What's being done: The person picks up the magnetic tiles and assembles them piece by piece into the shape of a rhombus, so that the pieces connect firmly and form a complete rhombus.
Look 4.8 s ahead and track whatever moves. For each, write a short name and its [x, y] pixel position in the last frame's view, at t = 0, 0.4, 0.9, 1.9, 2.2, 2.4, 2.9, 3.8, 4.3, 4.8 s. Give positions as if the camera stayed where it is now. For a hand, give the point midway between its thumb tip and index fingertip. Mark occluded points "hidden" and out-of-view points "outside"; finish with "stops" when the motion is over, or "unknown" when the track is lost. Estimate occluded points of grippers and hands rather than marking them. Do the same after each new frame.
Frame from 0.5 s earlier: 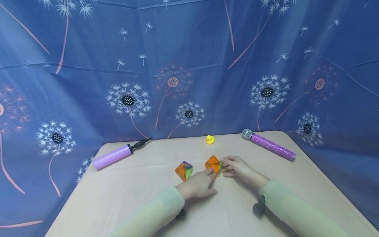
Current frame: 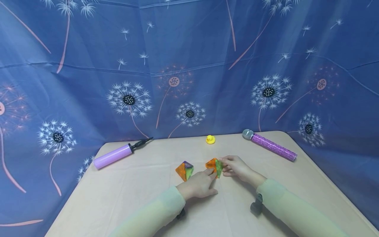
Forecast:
orange, green and purple magnetic tile pyramid: [185, 171] [185, 171] [185, 171] [185, 171] [186, 171] [187, 171] [193, 171] [195, 169] stops
left hand: [221, 184] [221, 184] [209, 170] [186, 173] [188, 173] [190, 174] [195, 173] stops
right hand: [224, 162] [226, 162] [231, 158] [221, 170] [220, 171] [220, 171] [219, 169] [216, 168] stops

